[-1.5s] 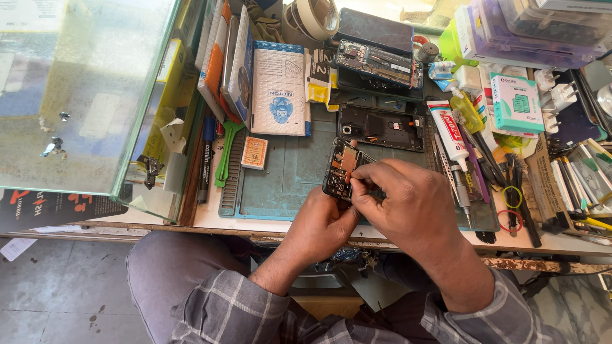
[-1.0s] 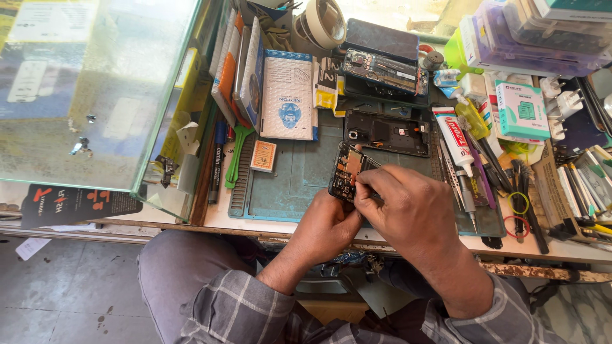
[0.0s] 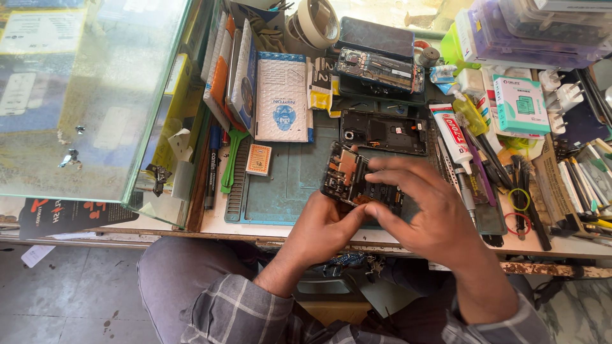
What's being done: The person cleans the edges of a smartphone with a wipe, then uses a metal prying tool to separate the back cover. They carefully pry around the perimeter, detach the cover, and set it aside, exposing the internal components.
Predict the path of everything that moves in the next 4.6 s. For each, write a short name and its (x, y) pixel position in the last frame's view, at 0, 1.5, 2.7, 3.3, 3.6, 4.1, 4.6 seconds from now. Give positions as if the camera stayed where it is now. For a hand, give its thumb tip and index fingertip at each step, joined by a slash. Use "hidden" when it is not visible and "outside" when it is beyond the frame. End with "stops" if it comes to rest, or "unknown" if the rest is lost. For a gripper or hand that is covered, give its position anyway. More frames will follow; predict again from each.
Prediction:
left hand: (368, 208)/(371, 200) (339, 207)/(308, 149) (340, 211)/(319, 154) (339, 209)/(320, 152) (338, 211)/(320, 155) (339, 210)/(321, 156) (340, 207)/(334, 144)
right hand: (372, 212)/(372, 178) (386, 219)/(380, 173) (401, 180)/(402, 171) (404, 175)/(401, 165) (401, 170)/(401, 165) (405, 175)/(398, 161) (407, 198)/(409, 159)

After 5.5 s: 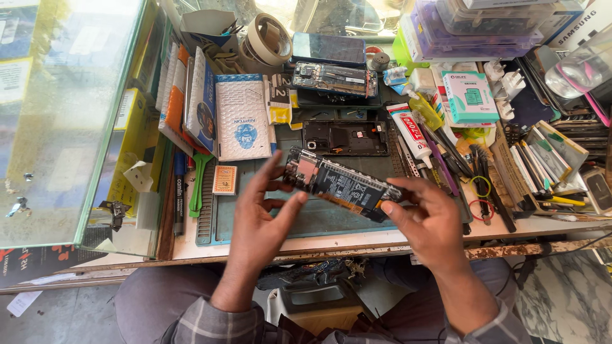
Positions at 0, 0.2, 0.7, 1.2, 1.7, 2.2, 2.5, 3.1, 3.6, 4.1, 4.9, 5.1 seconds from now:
opened smartphone: (341, 185) (340, 187) (317, 207) (297, 204) (305, 212) (301, 218) (297, 214) stops
left hand: (306, 196)/(277, 150) (320, 204)/(281, 149) (283, 192)/(281, 152) (261, 182)/(312, 171) (270, 190)/(293, 153) (263, 189)/(294, 154) (259, 186)/(287, 153) (263, 183)/(291, 152) stops
right hand: (385, 209)/(390, 184) (382, 222)/(391, 205) (348, 261)/(368, 249) (346, 250)/(367, 234) (354, 251)/(362, 242) (433, 213)/(439, 206) (471, 205)/(477, 194) (440, 177)/(450, 169) (470, 154)/(487, 143) (415, 208)/(434, 191) (415, 190)/(427, 178) (429, 186)/(434, 175)

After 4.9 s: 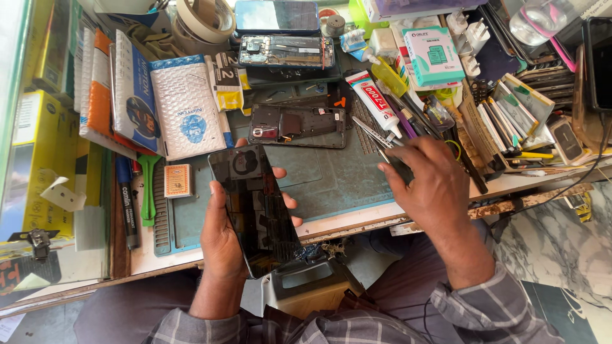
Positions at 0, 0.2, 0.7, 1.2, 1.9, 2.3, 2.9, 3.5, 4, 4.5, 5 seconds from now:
silver tweezers: (378, 137) (382, 142) (404, 137) (367, 227) (361, 240) (383, 202) (392, 153) (420, 116) (426, 122) stops
grey precision screwdriver: (396, 154) (397, 152) (399, 147) (414, 151) stops
right hand: (382, 166)/(393, 152) (396, 159)/(400, 147) (413, 157)/(410, 135) (341, 247)/(349, 230) (330, 253)/(339, 238) (367, 216)/(363, 193) (396, 170)/(409, 164) (428, 129)/(439, 124) (454, 115)/(461, 112) (451, 108)/(451, 98) (407, 116)/(409, 84)

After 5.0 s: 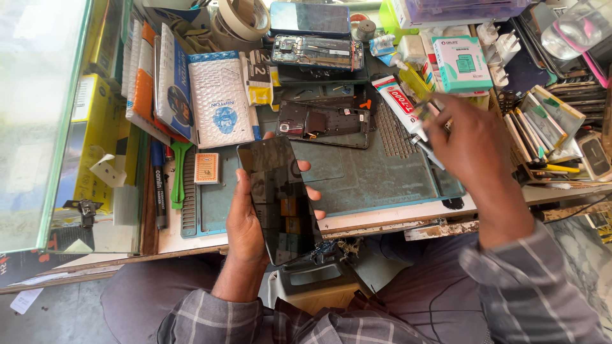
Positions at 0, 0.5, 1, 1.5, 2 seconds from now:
small black phone part with orange tab: (363, 101) (363, 102) (375, 99) (385, 104) (395, 166)
left hand: (235, 171)/(270, 136) (235, 171)/(271, 137) (232, 171)/(274, 137) (228, 171)/(267, 138) (220, 170)/(263, 143)
right hand: (430, 122)/(434, 90) (393, 106)/(357, 100) (379, 114)/(365, 92) (393, 108)/(377, 96) (394, 168)/(401, 154)

